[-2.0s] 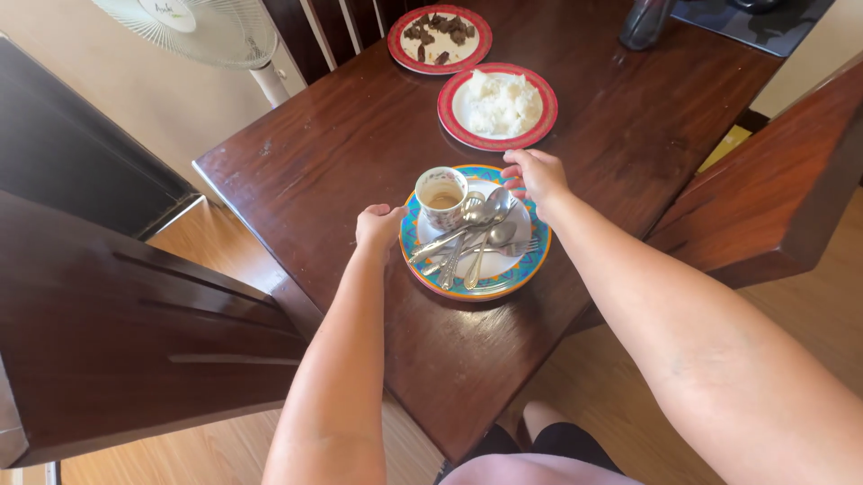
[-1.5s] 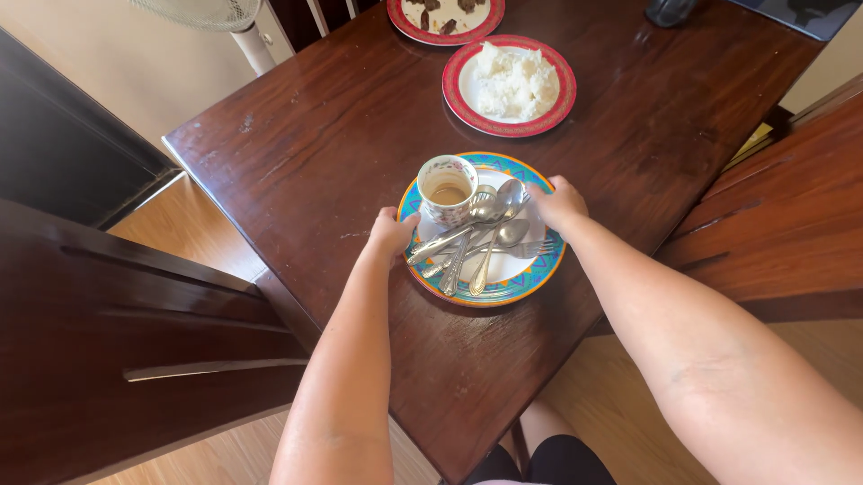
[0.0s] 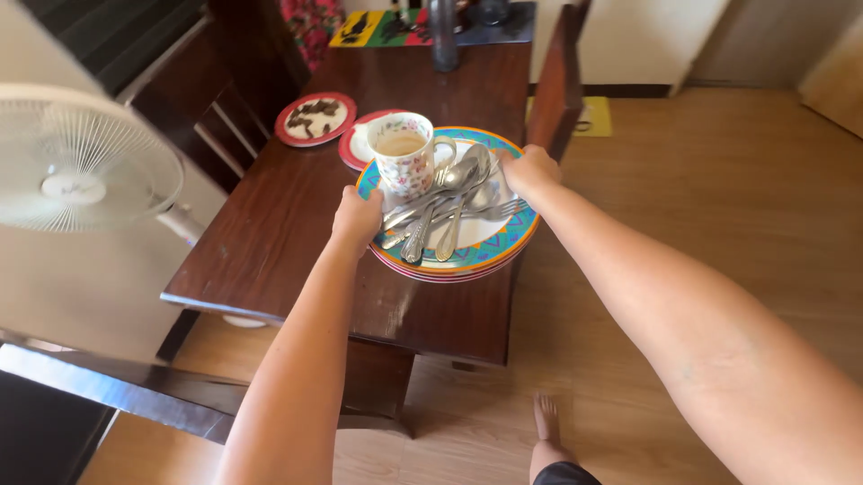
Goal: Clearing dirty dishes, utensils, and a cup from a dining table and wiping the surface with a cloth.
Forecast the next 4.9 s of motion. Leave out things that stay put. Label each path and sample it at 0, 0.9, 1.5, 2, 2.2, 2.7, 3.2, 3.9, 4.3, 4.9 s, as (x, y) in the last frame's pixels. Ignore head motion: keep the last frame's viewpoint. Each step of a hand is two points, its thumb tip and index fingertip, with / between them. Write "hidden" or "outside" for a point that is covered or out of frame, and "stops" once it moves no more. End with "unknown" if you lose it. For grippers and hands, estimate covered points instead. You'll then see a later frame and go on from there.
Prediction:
stack of plates with teal patterned rim and cutlery: (448, 205) (793, 337) outside outside outside outside outside outside outside outside
white floral mug: (403, 156) (705, 222) outside outside outside outside outside outside outside outside
left hand: (379, 191)/(363, 196) (652, 248)/(614, 239) outside/(818, 169) outside outside outside outside outside outside outside
right hand: (501, 151)/(517, 160) (841, 277)/(850, 298) outside outside outside outside outside outside outside outside

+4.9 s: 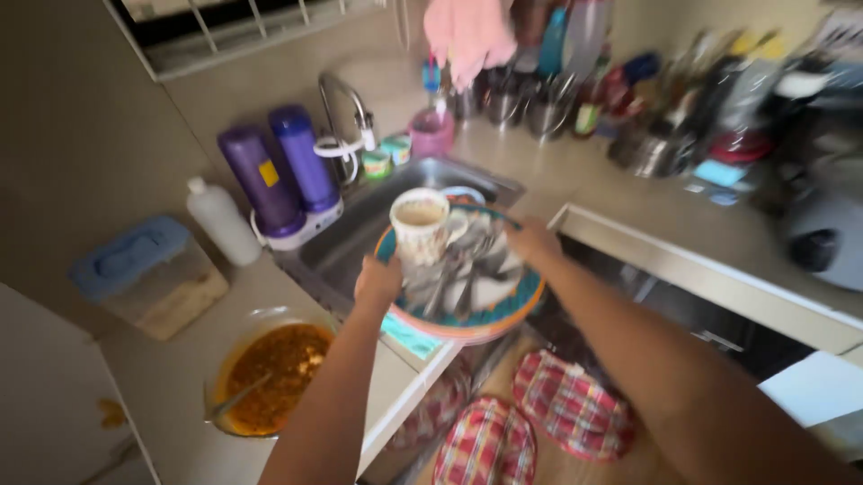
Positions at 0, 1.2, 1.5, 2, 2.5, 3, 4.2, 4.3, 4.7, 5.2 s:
stack of plates with teal patterned rim and cutlery: (460, 271) (490, 180) (497, 148) (508, 116) (506, 95) stops
white floral mug: (421, 225) (471, 150) (478, 120) (489, 95) (515, 69) (496, 62) (477, 83) (483, 80) (496, 73) (490, 86)
left hand: (393, 247)/(373, 253) (451, 169)/(432, 176) (458, 139)/(442, 147) (470, 122)/(458, 128) (450, 106)/(448, 112) (439, 102)/(428, 108) (475, 98)/(458, 93) (477, 98)/(461, 89) (492, 92)/(477, 86) (489, 103)/(471, 97)
right hand: (501, 222)/(511, 219) (517, 152)/(524, 159) (518, 124)/(525, 131) (521, 93)/(525, 98) (508, 59)/(522, 60) (486, 83)/(480, 62) (478, 99)/(492, 81) (478, 98)/(493, 74) (495, 95)/(503, 69) (491, 108)/(500, 74)

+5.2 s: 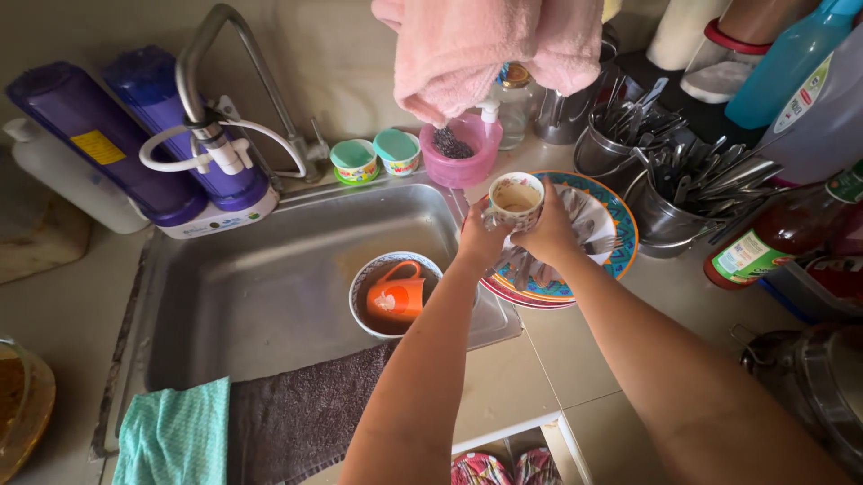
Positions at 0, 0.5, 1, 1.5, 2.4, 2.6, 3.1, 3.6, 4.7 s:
white floral mug: (515, 202) (456, 189) hidden hidden hidden hidden hidden hidden hidden
left hand: (509, 226)/(482, 199) (363, 241)/(329, 237) outside outside unknown
right hand: (510, 237)/(542, 176) (385, 194)/(398, 160) outside outside unknown

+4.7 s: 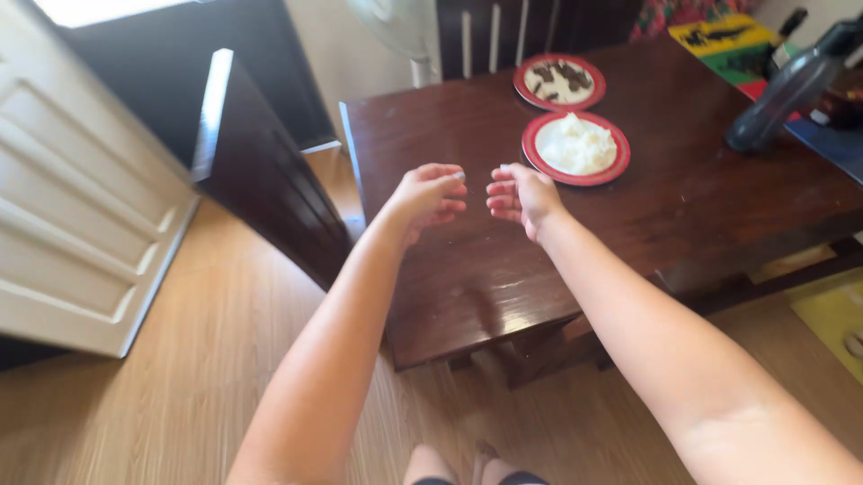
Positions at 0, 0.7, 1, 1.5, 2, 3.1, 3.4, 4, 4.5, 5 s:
red-rimmed plate of rice: (576, 147) (576, 147) (595, 140) (604, 139) (633, 134) (640, 141) (643, 139) (629, 160) stops
red-rimmed plate of meat and sausages: (560, 82) (560, 82) (560, 82) (560, 82) (572, 75) (526, 195) (530, 195) (540, 184) stops
left hand: (461, 178)/(461, 176) (529, 87)/(531, 92) (554, 86)/(556, 88) (560, 97)/(567, 93) (569, 98)/(569, 97) (510, 208)/(513, 203) (516, 210)/(517, 203) (584, 59)/(585, 77) (585, 146)/(602, 168) outside
right hand: (508, 170)/(497, 179) (563, 150)/(563, 160) (574, 164)/(584, 168) (556, 155)/(565, 151) (593, 150)/(594, 146) (603, 142)/(600, 147) (605, 148)/(603, 142) (683, 101)/(656, 110) (705, 231)/(661, 220) outside

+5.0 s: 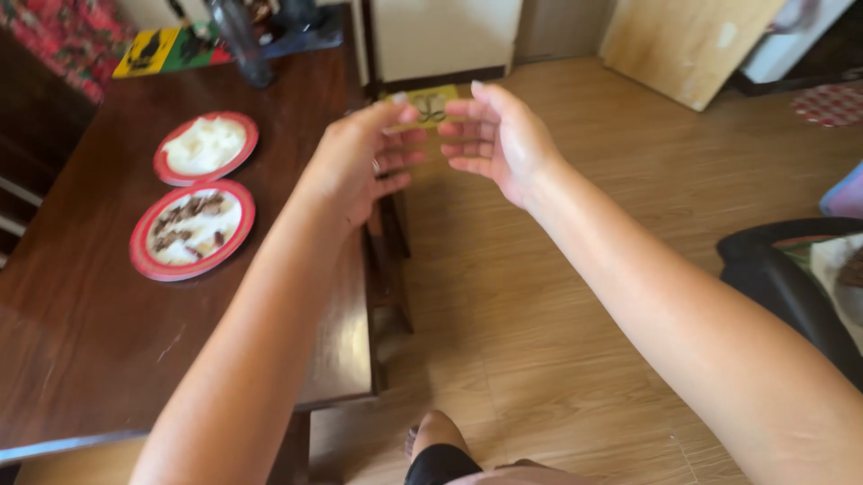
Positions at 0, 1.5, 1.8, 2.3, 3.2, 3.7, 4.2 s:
dark translucent water bottle with black cap: (240, 39) (240, 39) (240, 39) (240, 39) (240, 39) (240, 39) (293, 82)
left hand: (398, 102)/(412, 116) (766, 38)/(759, 62) (812, 1)/(804, 26) outside (320, 4)/(328, 20) (257, 26)/(264, 39) (243, 26)/(250, 40)
right hand: (479, 88)/(445, 112) outside/(828, 96) outside/(850, 65) outside/(752, 11) outside/(332, 2) outside/(269, 1) (288, 49)/(265, 28)

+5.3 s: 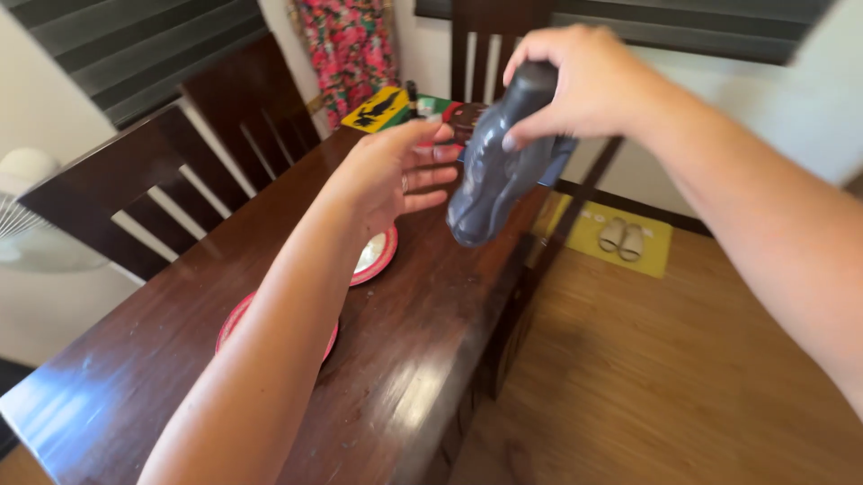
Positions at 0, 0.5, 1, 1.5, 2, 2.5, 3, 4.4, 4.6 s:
dark translucent water bottle with black cap: (500, 159) outside hidden hidden hidden hidden hidden hidden hidden
left hand: (430, 122)/(443, 136) outside outside unknown
right hand: (514, 147)/(511, 86) outside unknown

